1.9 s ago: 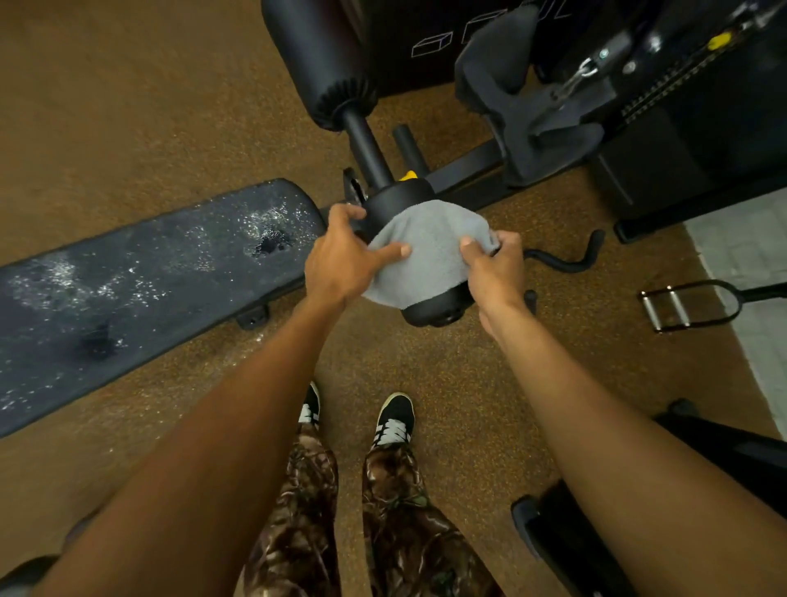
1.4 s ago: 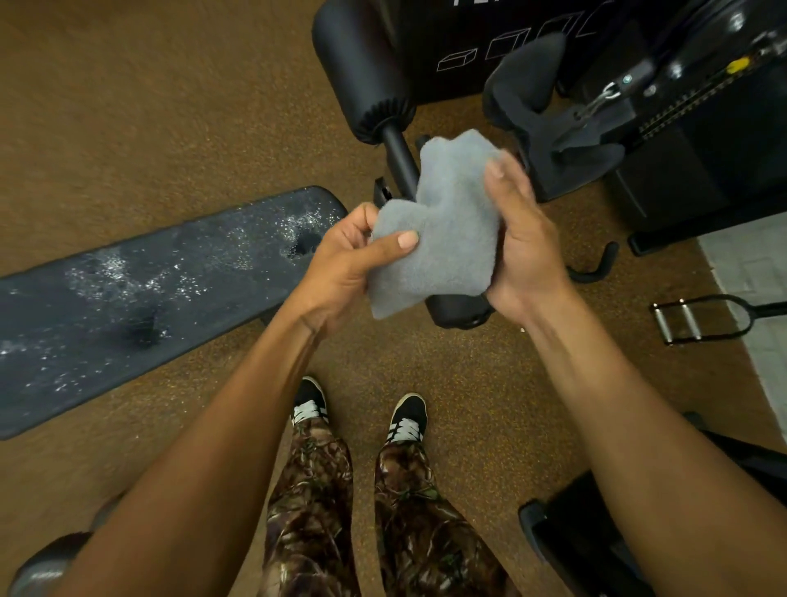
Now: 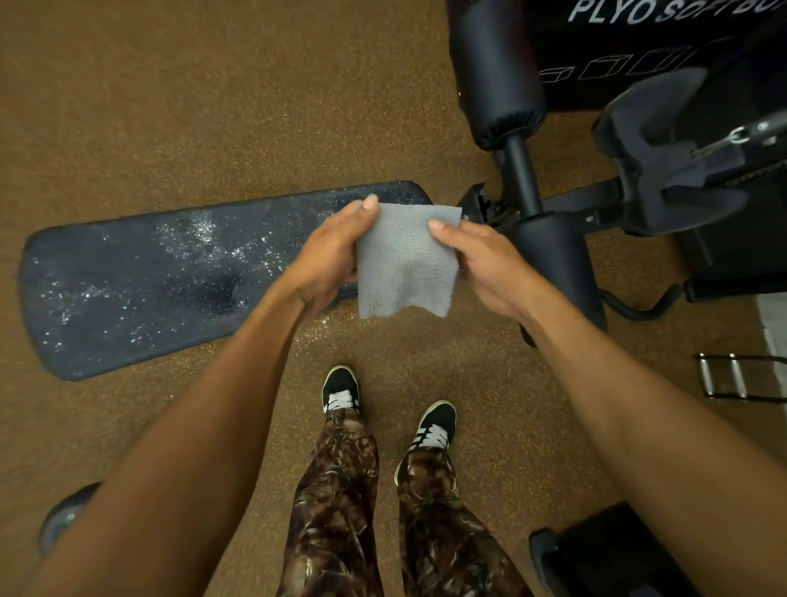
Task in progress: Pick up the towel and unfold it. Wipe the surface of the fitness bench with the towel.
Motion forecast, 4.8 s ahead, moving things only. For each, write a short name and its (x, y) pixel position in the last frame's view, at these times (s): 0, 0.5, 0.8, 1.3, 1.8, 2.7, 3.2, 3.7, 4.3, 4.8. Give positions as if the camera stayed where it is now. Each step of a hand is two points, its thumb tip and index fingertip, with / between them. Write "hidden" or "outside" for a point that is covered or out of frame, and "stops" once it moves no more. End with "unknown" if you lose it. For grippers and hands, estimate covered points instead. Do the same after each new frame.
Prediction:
small gray towel: (406, 260) (399, 278) (398, 284) (422, 272) (422, 233) (418, 223) (416, 224) (409, 201) (410, 208) (411, 209)
left hand: (383, 203)/(397, 225) (376, 239)/(376, 259) (398, 264)/(376, 262) (417, 276)/(405, 247) (390, 268)/(383, 232) (392, 285)/(379, 226) (389, 274)/(380, 227) stops
right hand: (431, 228)/(416, 232) (418, 265)/(412, 259) (406, 275)/(412, 264) (419, 256)/(401, 253) (415, 251)/(421, 215) (401, 235)/(418, 208) (396, 241)/(408, 211) (401, 208)/(407, 179) (407, 229)/(406, 195) (411, 233)/(407, 200)

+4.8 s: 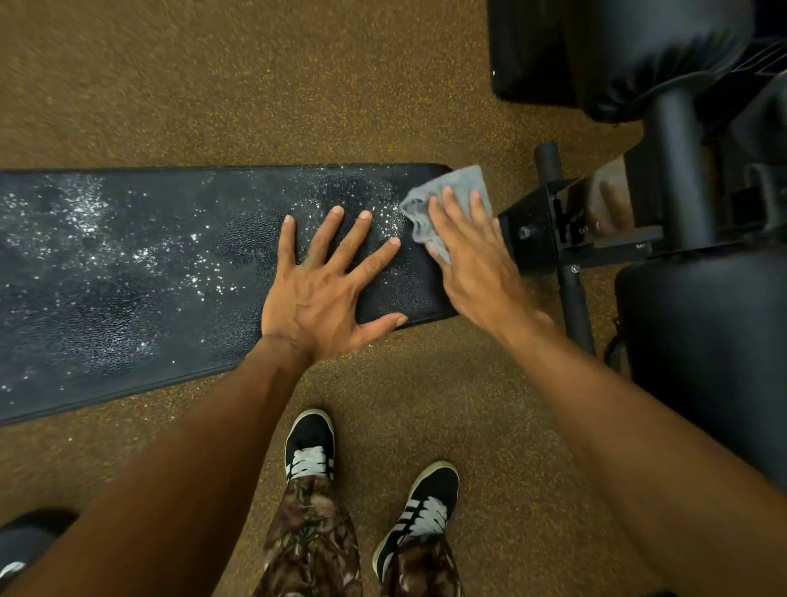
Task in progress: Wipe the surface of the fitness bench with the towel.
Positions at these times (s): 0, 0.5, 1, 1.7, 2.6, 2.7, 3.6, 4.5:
small gray towel: (448, 211) (447, 208) (430, 188) (386, 175) (432, 179) (403, 193) (451, 190) (434, 250)
left hand: (403, 313)/(392, 235) (401, 314)/(391, 236) (401, 314)/(391, 235) (400, 311)/(385, 237) (396, 296)/(351, 233) (395, 297)/(346, 231) (402, 305)/(347, 231) (346, 319)/(327, 255)
right hand: (442, 248)/(441, 195) (451, 246)/(439, 197) (444, 216)/(425, 173) (412, 204)/(384, 155) (440, 214)/(424, 174) (418, 238)/(395, 189) (427, 204)/(443, 168) (423, 278)/(433, 225)

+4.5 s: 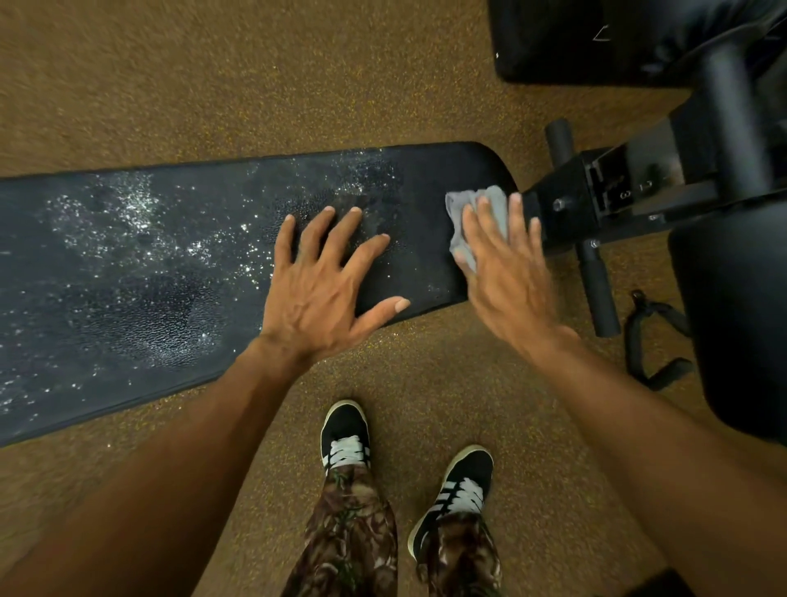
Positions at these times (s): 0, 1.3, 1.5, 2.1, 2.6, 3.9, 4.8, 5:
small gray towel: (477, 225) (450, 299) (455, 266) (392, 289) (393, 272) (423, 275) (425, 263) (445, 224)
left hand: (401, 296)/(373, 237) (389, 294)/(368, 240) (358, 275)/(367, 238) (354, 270)/(363, 238) (343, 267)/(352, 225) (397, 259)/(397, 232) (417, 270)/(380, 191) (392, 273)/(369, 185)
right hand: (467, 254)/(474, 200) (468, 342)/(444, 290) (443, 301)/(448, 249) (385, 333)/(383, 279) (372, 312)/(378, 261) (423, 250)/(420, 227) (421, 241)/(403, 241) (452, 200)/(441, 201)

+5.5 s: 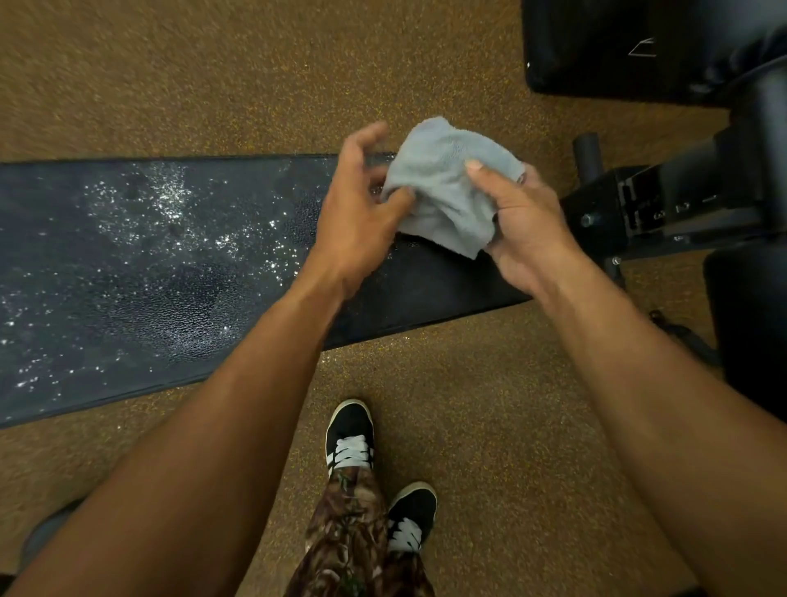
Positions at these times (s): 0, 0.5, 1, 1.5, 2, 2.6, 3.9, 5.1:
small gray towel: (448, 185) (439, 178) (428, 171) (415, 177) (404, 189) (412, 222) (396, 293) (396, 299)
left hand: (413, 191)/(385, 135) (348, 234)/(356, 207) (367, 239)/(356, 196) (353, 245)/(337, 205) (348, 253)/(336, 214) (342, 260)/(336, 216) (328, 252)/(335, 210) (328, 258)/(334, 214)
right hand: (468, 168)/(478, 157) (390, 201)/(394, 147) (388, 178)/(390, 140) (382, 190)/(383, 152) (383, 215)/(377, 178) (411, 247)/(400, 211) (394, 322)/(376, 279) (392, 330)/(383, 283)

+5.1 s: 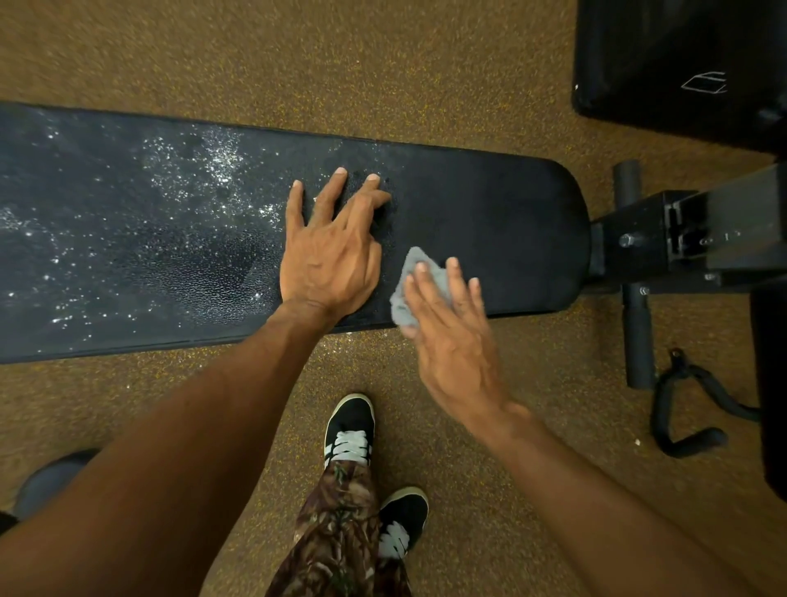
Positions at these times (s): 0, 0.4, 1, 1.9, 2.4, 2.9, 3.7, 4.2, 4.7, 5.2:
small gray towel: (427, 291) (436, 327) (414, 336) (393, 219) (379, 249) (374, 259) (402, 258) (390, 236) (395, 227) (410, 211)
left hand: (366, 240)/(377, 199) (366, 240)/(377, 198) (354, 227)/(375, 190) (294, 232)/(311, 202) stops
right hand: (419, 320)/(416, 273) (437, 341)/(431, 301) (404, 320)/(404, 294) (360, 248)/(371, 201) (353, 276)/(365, 231) (351, 288)/(363, 245) (407, 276)/(400, 238) (372, 237)/(404, 204) (387, 219)/(412, 182) (373, 243)/(382, 195)

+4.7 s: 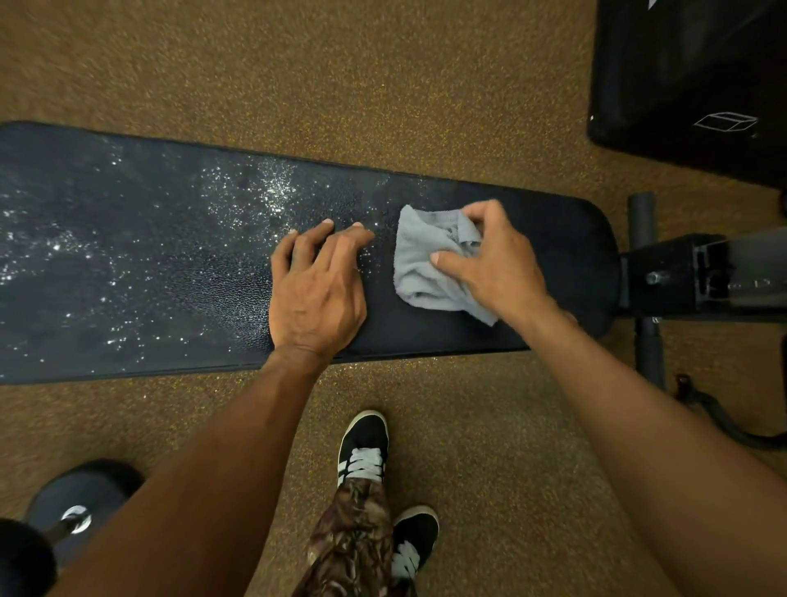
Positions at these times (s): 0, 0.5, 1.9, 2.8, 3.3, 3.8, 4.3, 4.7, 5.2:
small gray towel: (439, 261) (453, 246) (416, 180) (380, 180) (369, 222) (375, 225) (387, 227) (374, 240) (386, 249)
left hand: (346, 262)/(359, 235) (346, 261)/(359, 235) (373, 270)/(360, 240) (361, 269)/(342, 227) (339, 269)/(331, 235) (333, 268)/(322, 229) (340, 256)/(322, 226) (336, 247)/(322, 218) (355, 215)/(353, 202)
right hand: (433, 254)/(456, 219) (416, 276)/(425, 229) (395, 196)/(398, 162) (365, 207)/(362, 175) (378, 254)/(355, 221) (373, 255)/(356, 224) (372, 266)/(355, 231) (347, 271)/(334, 240) (414, 183)/(378, 206)

